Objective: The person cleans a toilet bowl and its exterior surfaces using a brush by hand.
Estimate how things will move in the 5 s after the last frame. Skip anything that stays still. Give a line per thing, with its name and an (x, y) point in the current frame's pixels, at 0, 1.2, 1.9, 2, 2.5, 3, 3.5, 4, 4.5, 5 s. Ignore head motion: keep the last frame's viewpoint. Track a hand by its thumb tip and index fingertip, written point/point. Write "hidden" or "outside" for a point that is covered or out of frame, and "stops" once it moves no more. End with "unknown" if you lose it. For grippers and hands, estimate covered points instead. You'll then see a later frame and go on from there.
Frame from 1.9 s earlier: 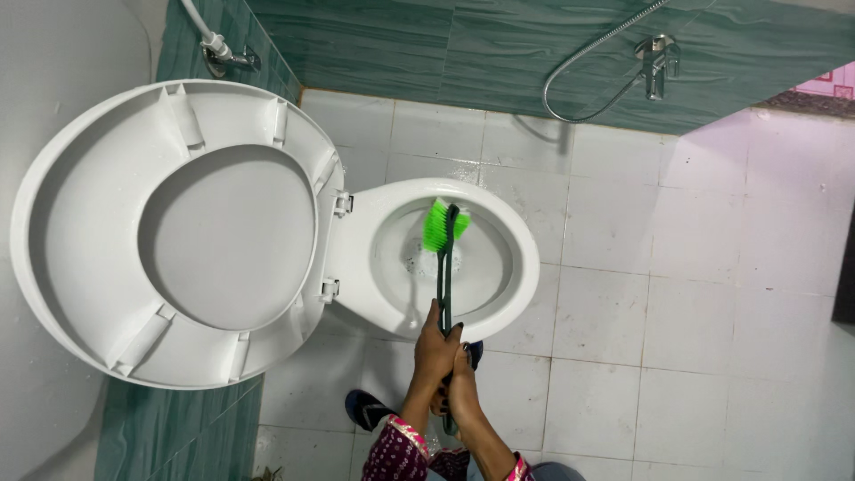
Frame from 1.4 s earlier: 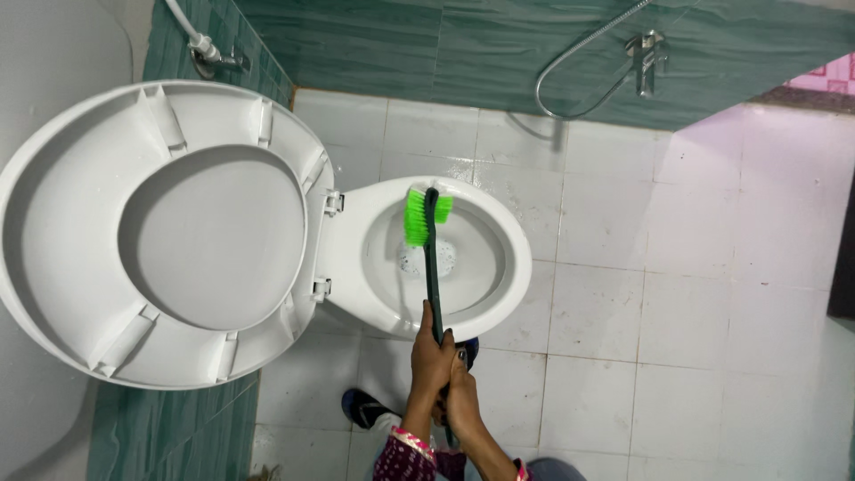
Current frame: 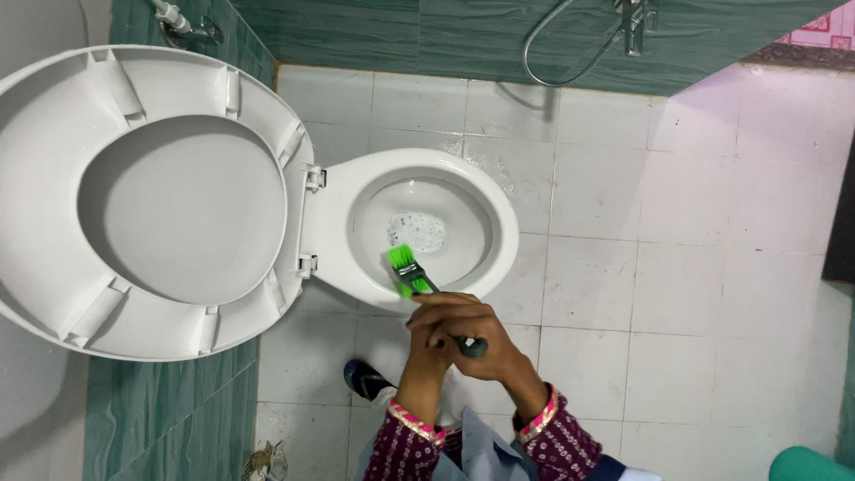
toilet brush with green bristles and dark handle: (430, 293) (461, 300) (452, 240) (481, 243) (490, 240) (412, 282) (401, 271) (379, 266) stops
left hand: (457, 318)/(452, 315) (470, 280)/(465, 289) (458, 227)/(452, 225) (480, 245)/(478, 239) (481, 230)/(485, 224) (437, 307)/(435, 293) (429, 310)/(430, 299) (391, 326)/(389, 314) (390, 306)/(391, 302) (386, 300)/(390, 297)
right hand: (433, 337)/(426, 332) (432, 359)/(444, 357) (460, 299)/(444, 265) (489, 275)/(486, 247) (495, 275)/(498, 255) (434, 325)/(434, 306) (436, 304)/(431, 297) (394, 307)/(400, 292) (393, 305)/(397, 287) (392, 301)/(393, 287)

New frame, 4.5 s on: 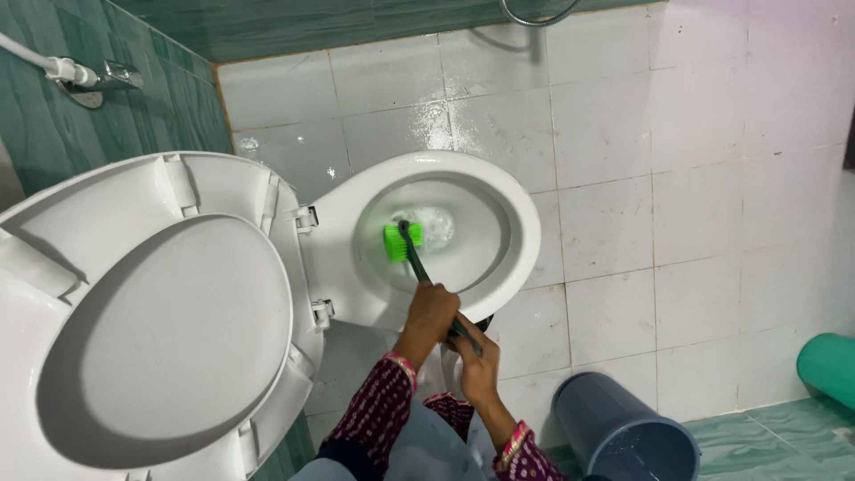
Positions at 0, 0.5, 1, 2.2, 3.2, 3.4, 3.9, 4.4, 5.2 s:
toilet brush with green bristles and dark handle: (426, 281) (424, 282) (426, 285) (462, 292) (490, 292) (498, 266) (449, 281) (453, 308) (469, 303)
left hand: (446, 323)/(446, 319) (440, 317)/(443, 313) (451, 337)/(453, 323) (467, 306)/(464, 293) (499, 306)/(486, 290) (514, 273)/(511, 254) (478, 270)/(470, 250) (479, 330)/(474, 319) (504, 308)/(493, 314)
right hand: (461, 336)/(456, 312) (455, 327)/(449, 308) (476, 347)/(464, 322) (507, 338)/(477, 319) (532, 278)/(536, 314) (484, 342)/(506, 344) (467, 396)/(486, 393) (559, 333)/(553, 360) (529, 325)/(542, 352)

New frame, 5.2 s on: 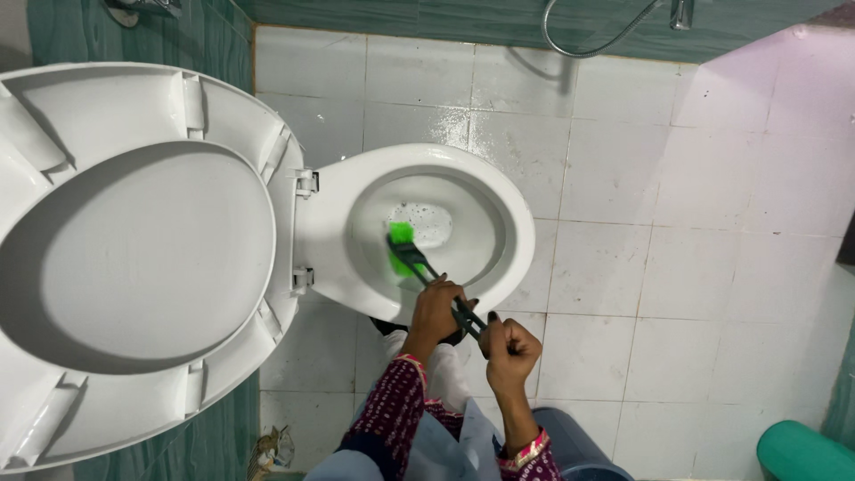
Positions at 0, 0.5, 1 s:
toilet brush with green bristles and dark handle: (438, 285) (497, 295) (484, 292)
left hand: (474, 301)/(463, 304) (537, 323)/(530, 316) (547, 297)/(527, 308)
right hand: (491, 316)/(498, 346) (567, 289)/(569, 331) (581, 272)/(591, 310)

